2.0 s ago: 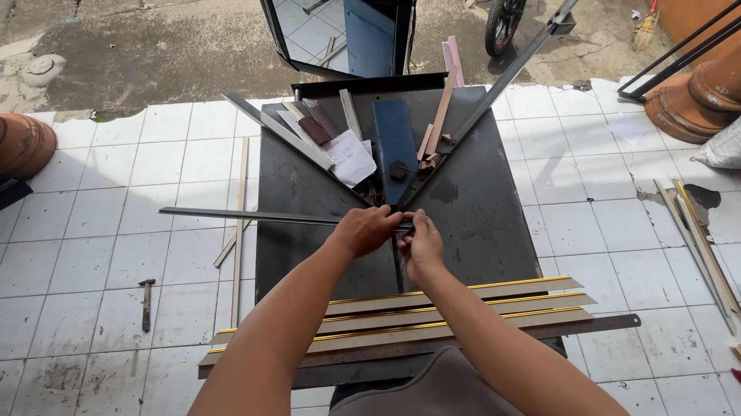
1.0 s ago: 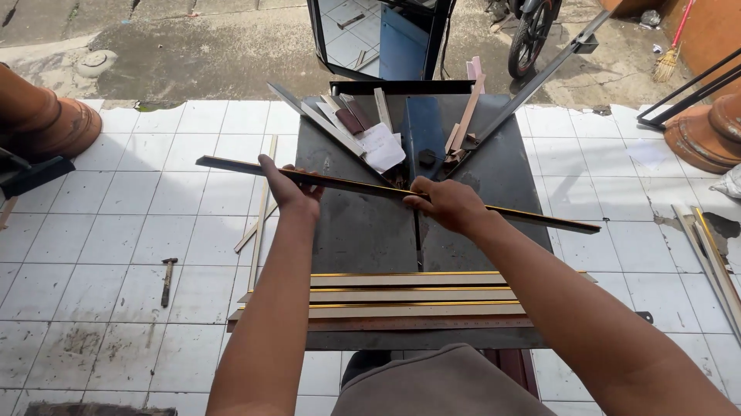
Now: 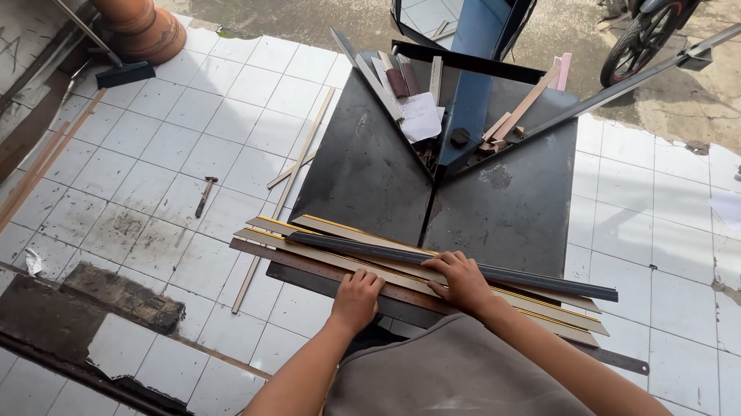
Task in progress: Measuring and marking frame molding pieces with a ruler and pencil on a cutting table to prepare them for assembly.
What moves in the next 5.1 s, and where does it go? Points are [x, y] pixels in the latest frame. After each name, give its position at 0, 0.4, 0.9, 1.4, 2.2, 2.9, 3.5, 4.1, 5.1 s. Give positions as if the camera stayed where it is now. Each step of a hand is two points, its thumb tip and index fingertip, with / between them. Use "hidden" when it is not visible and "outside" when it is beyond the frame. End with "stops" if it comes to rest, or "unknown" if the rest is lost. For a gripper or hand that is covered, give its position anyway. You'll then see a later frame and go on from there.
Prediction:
black molding strip with gold trim: [449, 265] [449, 265] [453, 268] [449, 265] [399, 212] [411, 207] [450, 223] [451, 226] [405, 222]
long steel ruler: [431, 305] [434, 311] [471, 273] [474, 266] [445, 228] [463, 222] [499, 240] [494, 242] [461, 238]
beige mitered molding with gold trim: [411, 284] [411, 284] [411, 284] [411, 284] [411, 284] [411, 284] [411, 284] [411, 284] [395, 282]
beige mitered molding with gold trim: [419, 273] [419, 273] [419, 273] [419, 273] [419, 273] [419, 273] [419, 273] [419, 273] [401, 267]
left hand: [372, 296]/[381, 284] [377, 306]/[386, 286] [361, 252]/[363, 235] [366, 248]/[363, 254] [297, 173]/[323, 182] [319, 170]/[338, 173] [352, 186]/[372, 190] [355, 194]/[376, 195] [303, 193]/[324, 193]
right hand: [430, 284]/[425, 266] [418, 314]/[415, 291] [450, 279]/[451, 265] [469, 273]/[461, 257] [477, 246]/[469, 228] [471, 193]/[467, 183] [533, 210]/[530, 210] [452, 298]/[453, 273] [408, 294]/[403, 256]

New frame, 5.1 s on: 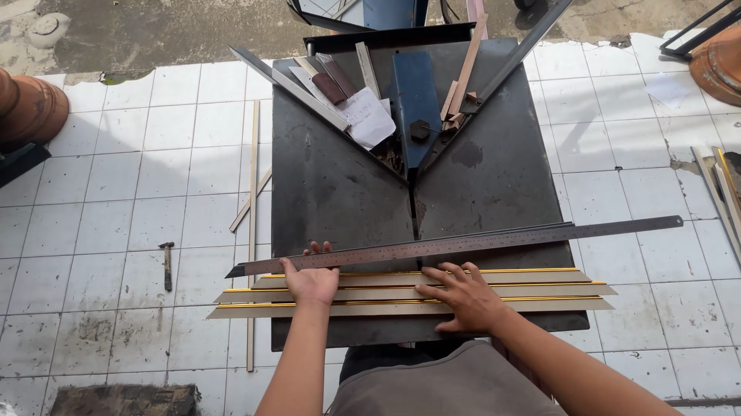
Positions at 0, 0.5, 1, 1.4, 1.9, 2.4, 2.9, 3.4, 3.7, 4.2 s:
black molding strip with gold trim: [399, 247] [401, 229] [413, 234] [406, 243] [406, 275] [390, 281] [382, 278] stops
long steel ruler: [463, 244] [460, 227] [473, 230] [464, 241] [460, 270] [434, 276] [423, 275] stops
black pencil: hidden [405, 305] [403, 307] [426, 255] [451, 259] [452, 262] [447, 256] stops
beige mitered molding with gold trim: [411, 309] [417, 277] [407, 283] stops
beige mitered molding with gold trim: [413, 294] [417, 269] [407, 272] stops
left hand: [281, 264]/[304, 255] [284, 240]/[309, 231] [299, 245]/[322, 242] [288, 258]/[316, 251] [277, 288]/[291, 279] [245, 307]/[284, 283] [235, 305]/[267, 285] [235, 301]/[266, 281] stops
right hand: [434, 325]/[414, 288] [447, 285]/[424, 264] [415, 310]/[424, 303] [411, 248]/[400, 245] [435, 279]/[443, 263] [426, 272]/[456, 267] [423, 264]/[450, 264] stops

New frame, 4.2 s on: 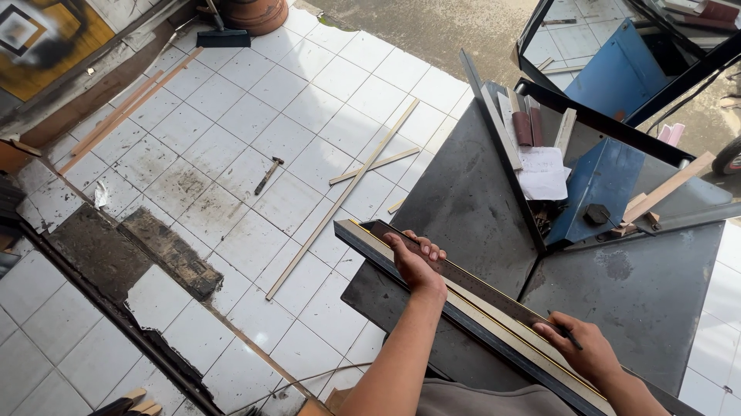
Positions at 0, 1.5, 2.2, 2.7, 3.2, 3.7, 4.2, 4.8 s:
black molding strip with gold trim: [502, 304] [503, 294] [487, 253] [471, 233] [468, 222] [464, 221] [471, 229] [455, 231]
long steel ruler: [542, 327] [554, 322] [554, 293] [533, 276] [514, 260] [514, 258] [522, 265] [498, 261]
black pencil: [567, 333] [579, 329] [607, 312] [577, 293] [623, 288] [653, 309] [672, 325] [673, 295]
left hand: [384, 237]/[414, 237] [380, 228]/[410, 234] [355, 177]/[372, 179] [508, 261]/[487, 242] [494, 250]/[478, 228] [482, 246]/[469, 230] [475, 246]/[462, 230] [461, 244]/[449, 231]
right hand: [537, 322]/[558, 341] [547, 319]/[564, 338] [576, 306]/[571, 307] [553, 288]/[546, 289] [616, 294]/[592, 271] [628, 297]/[611, 285] [637, 314]/[615, 314] [649, 289]/[631, 294]

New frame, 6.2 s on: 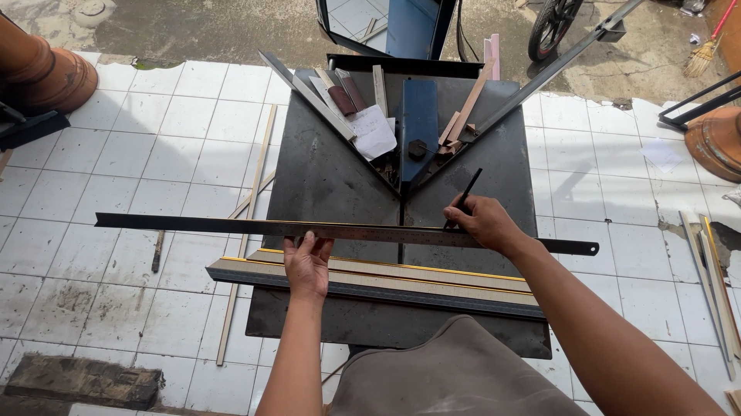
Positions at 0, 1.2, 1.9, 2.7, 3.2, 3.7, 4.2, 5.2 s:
black molding strip with gold trim: [301, 228] [321, 220] [377, 244] [380, 247] [380, 245] [381, 246] [381, 248] [334, 210]
long steel ruler: [350, 232] [383, 233] [431, 253] [427, 255] [428, 254] [429, 255] [428, 256] [399, 226]
black pencil: [463, 198] [426, 230] [495, 252] [500, 256] [500, 256] [501, 257] [499, 256] hidden
left hand: [311, 234]/[296, 227] [360, 231]/[343, 221] [247, 230]/[275, 226] [259, 233]/[281, 227] [261, 231]/[281, 225] [258, 232]/[280, 226] [255, 234]/[278, 229] [346, 213]/[342, 198]
right hand: [446, 207]/[447, 218] [409, 224]/[406, 227] [466, 251]/[487, 265] [475, 255]/[488, 266] [479, 254]/[487, 265] [478, 256]/[486, 266] [473, 255]/[485, 267] [387, 221]/[413, 234]

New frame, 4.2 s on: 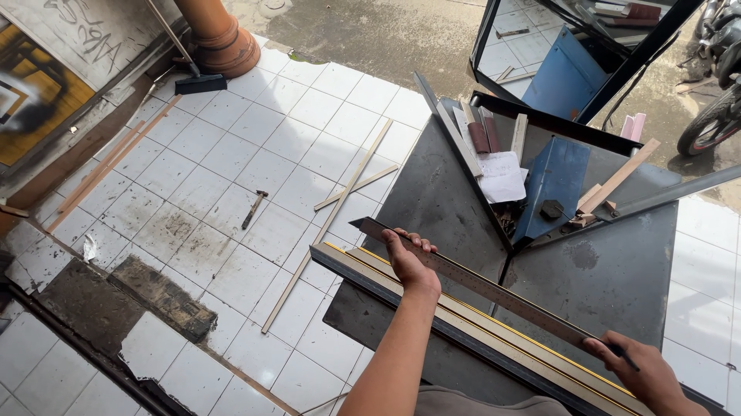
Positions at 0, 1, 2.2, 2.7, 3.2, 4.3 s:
black molding strip with gold trim: [492, 291] [461, 238] [407, 227] [413, 271] [428, 260] [428, 260]
long steel ruler: [544, 320] [520, 278] [447, 256] [463, 300] [475, 333] [456, 351]
black pencil: [619, 352] hidden hidden [581, 351] [598, 405] [472, 347]
left hand: [384, 233]/[405, 236] [475, 246]/[472, 229] [397, 230]/[395, 213] [414, 262]/[398, 270] [423, 310]/[433, 295] [450, 354]/[450, 344]
right hand: [588, 339]/[595, 356] [518, 269]/[538, 292] [567, 327]/[564, 315] [561, 349]/[560, 326] [567, 393]/[573, 380] [500, 371]/[504, 377]

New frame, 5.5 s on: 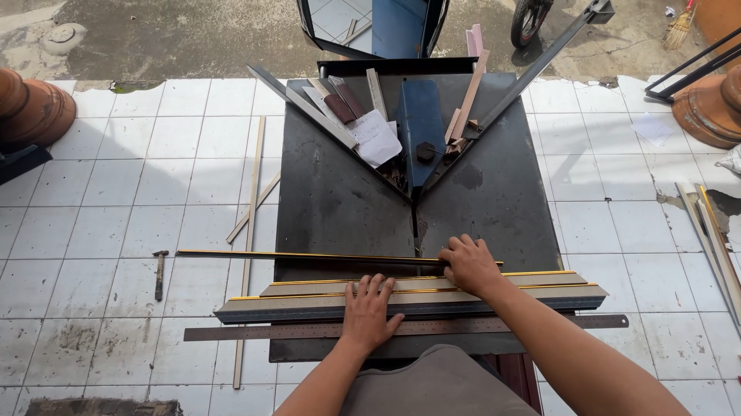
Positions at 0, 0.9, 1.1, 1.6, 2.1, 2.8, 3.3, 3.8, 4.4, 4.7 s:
black molding strip with gold trim: [339, 258] [544, 147] [527, 131] [500, 122] [493, 115] [492, 116] [492, 117] [490, 122] stops
small triangular molding offcut: hidden hidden hidden hidden hidden hidden hidden hidden [403, 219] [384, 205]
left hand: [403, 316]/[392, 281] [432, 244]/[417, 238] [426, 248]/[420, 248] [421, 225]/[416, 224] [381, 205]/[375, 194] [381, 207]/[375, 194] [381, 207]/[375, 194] [376, 207]/[373, 197] [379, 211]/[375, 199] [389, 221]/[388, 206]
right hand: [446, 265]/[442, 258] [452, 210]/[465, 202] [445, 212]/[448, 204] [445, 182]/[469, 160] [444, 171]/[463, 153] [450, 171]/[470, 150] [438, 189]/[454, 164] [436, 191]/[453, 166] stops

